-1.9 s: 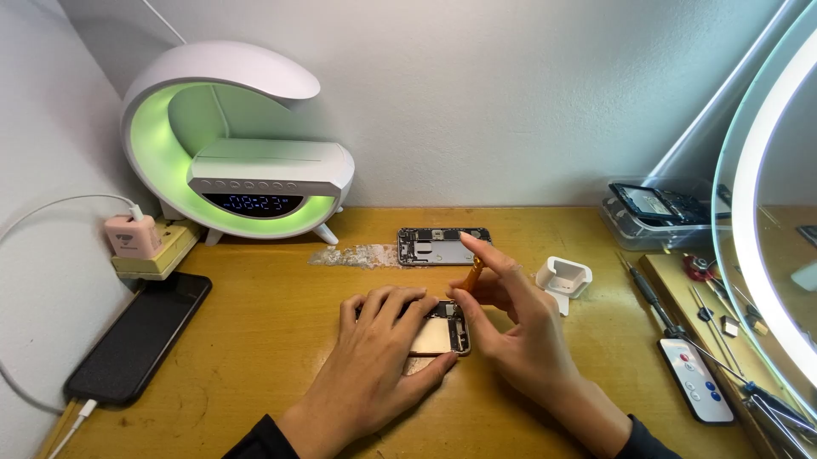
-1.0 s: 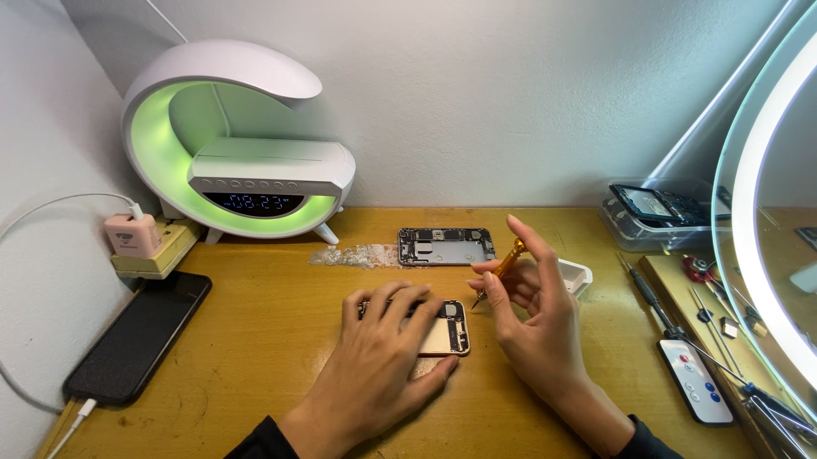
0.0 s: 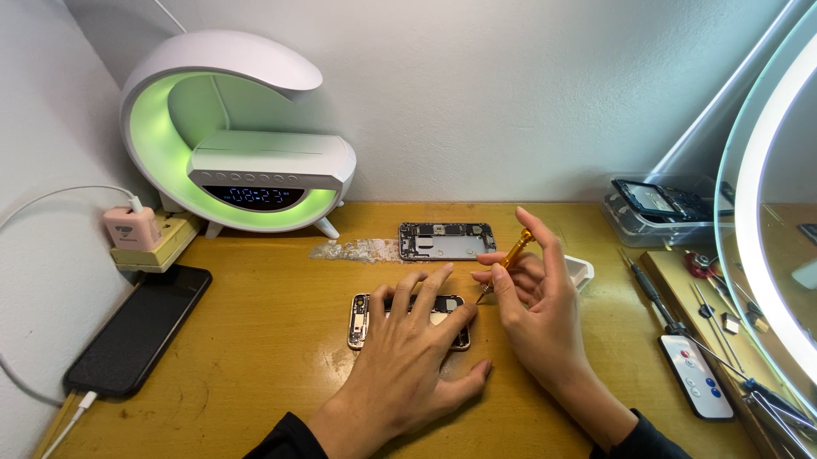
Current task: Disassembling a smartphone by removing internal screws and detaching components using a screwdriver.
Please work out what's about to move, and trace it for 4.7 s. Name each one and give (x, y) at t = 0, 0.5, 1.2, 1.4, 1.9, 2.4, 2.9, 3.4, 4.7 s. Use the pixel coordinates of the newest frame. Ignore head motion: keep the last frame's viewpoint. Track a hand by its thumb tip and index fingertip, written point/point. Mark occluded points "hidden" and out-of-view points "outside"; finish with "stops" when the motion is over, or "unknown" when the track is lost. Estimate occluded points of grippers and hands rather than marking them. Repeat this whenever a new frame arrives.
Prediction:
orange precision screwdriver: (506, 263) (476, 299) (481, 296) (478, 301) (469, 315) (471, 312) (472, 307) (474, 306) (513, 275)
left hand: (488, 369)/(474, 311) (475, 353)/(449, 303) (471, 343)/(444, 308) (473, 347)/(445, 303) (464, 357)/(446, 303) (462, 353)/(447, 303) (466, 351)/(446, 307) (466, 351)/(446, 303) (483, 371)/(473, 324)
right hand: (494, 270)/(518, 213) (454, 318)/(469, 259) (460, 315)/(473, 257) (457, 316)/(471, 264) (453, 329)/(455, 285) (447, 335)/(462, 272) (457, 322)/(459, 274) (451, 329)/(460, 268) (499, 278)/(523, 227)

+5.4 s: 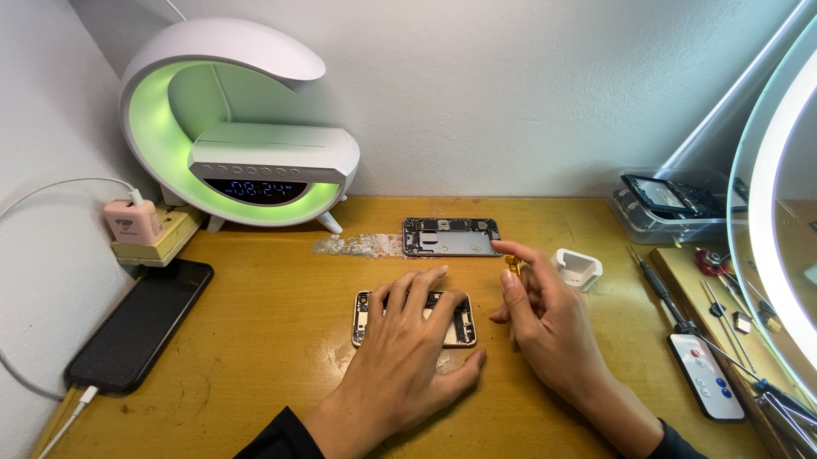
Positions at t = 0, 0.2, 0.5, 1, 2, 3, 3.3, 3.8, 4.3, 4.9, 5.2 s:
orange precision screwdriver: (513, 270) (508, 272) (507, 269) (513, 265) (577, 267) (491, 283) (484, 287) (479, 289) (471, 291) stops
open gold smartphone chassis: (414, 319) (414, 319) (414, 319) (419, 340) (400, 339) (429, 351) stops
left hand: (482, 358)/(462, 308) (480, 356)/(460, 304) (481, 354)/(460, 300) (455, 341)/(462, 326) (535, 343)/(524, 331) (464, 392)/(445, 288) stops
right hand: (504, 281)/(494, 244) (496, 282)/(489, 246) (495, 280)/(490, 247) (502, 274)/(498, 244) (586, 235)/(592, 205) (473, 298)/(499, 237) (465, 298)/(490, 243) (455, 298)/(474, 249) (447, 306)/(464, 255) (453, 302)/(455, 252) (454, 302)/(458, 250)

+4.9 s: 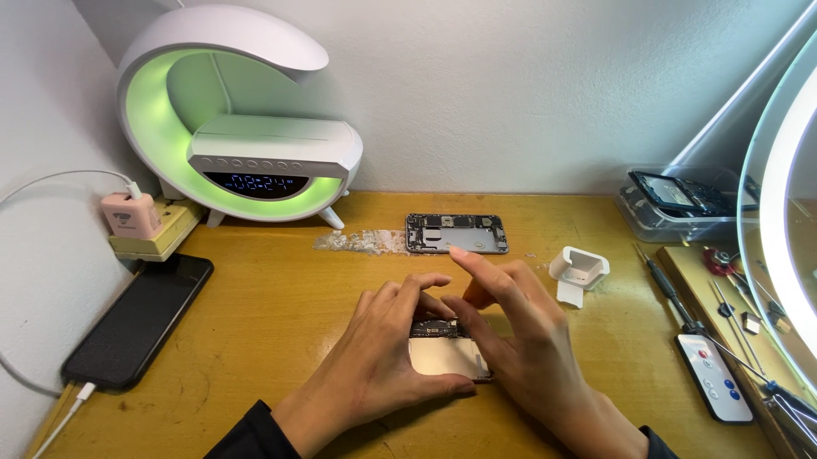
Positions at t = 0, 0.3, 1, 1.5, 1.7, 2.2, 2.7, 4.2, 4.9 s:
orange precision screwdriver: (471, 291) (474, 290) (472, 287) (471, 287) (472, 283) (475, 284) (485, 282) (488, 284) (480, 293)
left hand: (470, 391)/(450, 287) (468, 393)/(450, 285) (469, 391)/(450, 285) (469, 391)/(448, 284) (468, 392)/(449, 287) (467, 391)/(451, 287) (467, 373)/(455, 300) (447, 333)/(441, 326) (442, 335)/(436, 327)
right hand: (457, 302)/(460, 251) (459, 302)/(464, 249) (466, 304)/(458, 245) (451, 296)/(458, 244) (469, 296)/(465, 235) (461, 294)/(465, 238) (470, 289)/(490, 227) (469, 295)/(497, 235) (465, 300)/(472, 250)

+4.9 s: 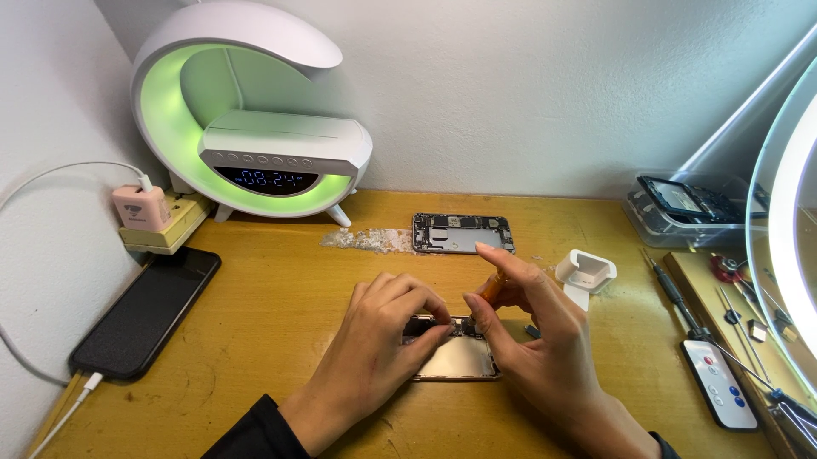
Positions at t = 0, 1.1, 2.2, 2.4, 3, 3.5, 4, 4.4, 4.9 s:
orange precision screwdriver: (489, 292) (485, 292) (501, 287) (505, 284) (505, 282) (559, 252) stops
left hand: (448, 334)/(443, 325) (452, 336)/(442, 331) (452, 334)/(448, 329) (456, 339)/(454, 332) (459, 343)/(452, 339) (506, 316)/(494, 311) (515, 309)/(504, 304) (520, 316)/(505, 302) (498, 291)/(485, 287)
right hand: (473, 299)/(482, 249) (474, 305)/(470, 251) (481, 298)/(504, 236) (481, 298)/(511, 235) (484, 296)/(514, 232) (542, 254)/(581, 202) (540, 253)/(575, 202) (544, 252)/(581, 199) (547, 250)/(578, 201)

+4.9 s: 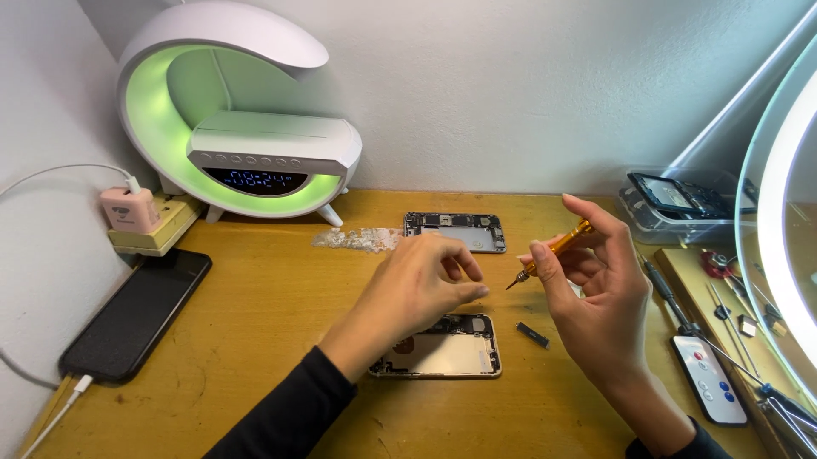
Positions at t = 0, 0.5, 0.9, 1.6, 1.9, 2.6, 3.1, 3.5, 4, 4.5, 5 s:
orange precision screwdriver: (549, 254) (550, 254) (549, 255) (544, 258) (544, 259) (542, 261) (541, 260) (516, 274) (397, 287) (395, 288) (390, 299)
left hand: (489, 293)/(475, 289) (502, 312)/(488, 306) (505, 298)/(486, 286) (480, 305)/(464, 294) (480, 304)/(462, 295) (477, 309)/(458, 306) (471, 304)/(456, 307) (442, 269)/(444, 275) (398, 389)/(379, 318) stops
right hand: (535, 252)/(566, 203) (533, 252)/(565, 204) (533, 253)/(562, 206) (529, 256)/(556, 208) (529, 257)/(556, 210) (525, 257)/(551, 211) (525, 258)/(551, 211) (499, 278)/(534, 224) (379, 292)/(394, 241) (378, 293)/(389, 245) (368, 301)/(375, 258)

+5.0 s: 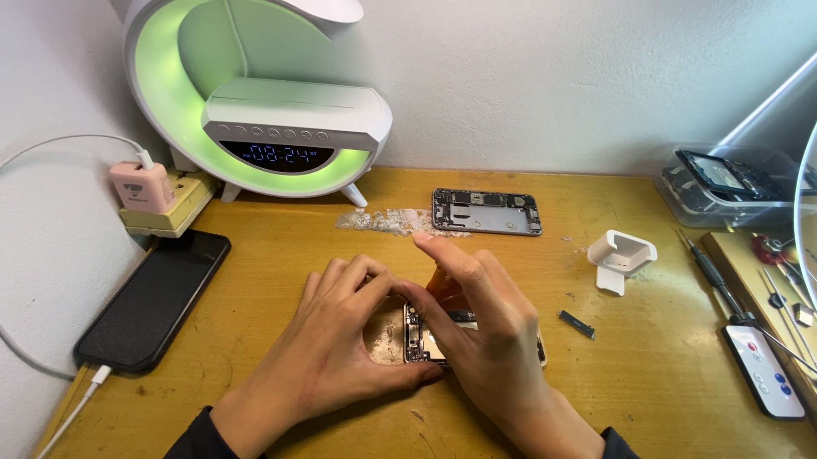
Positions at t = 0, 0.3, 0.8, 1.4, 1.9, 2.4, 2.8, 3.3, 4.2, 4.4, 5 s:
orange precision screwdriver: (437, 283) (442, 282) (436, 281) (433, 279) (436, 276) (434, 279) (446, 276) (445, 276) (418, 289) stops
left hand: (440, 375)/(419, 300) (440, 373)/(407, 306) (441, 373)/(406, 306) (425, 367)/(415, 301) (441, 376)/(417, 301) (439, 374)/(414, 306) (438, 374)/(419, 297) (406, 316)/(400, 309) (414, 333)/(396, 328) stops
right hand: (410, 285)/(422, 238) (409, 284)/(430, 234) (410, 289)/(425, 239) (420, 291)/(419, 237) (417, 287)/(421, 230) (408, 300)/(416, 234) (431, 286)/(443, 223) (430, 283)/(455, 216) (396, 302)/(401, 250) (407, 302)/(403, 242) (403, 298)/(401, 241)

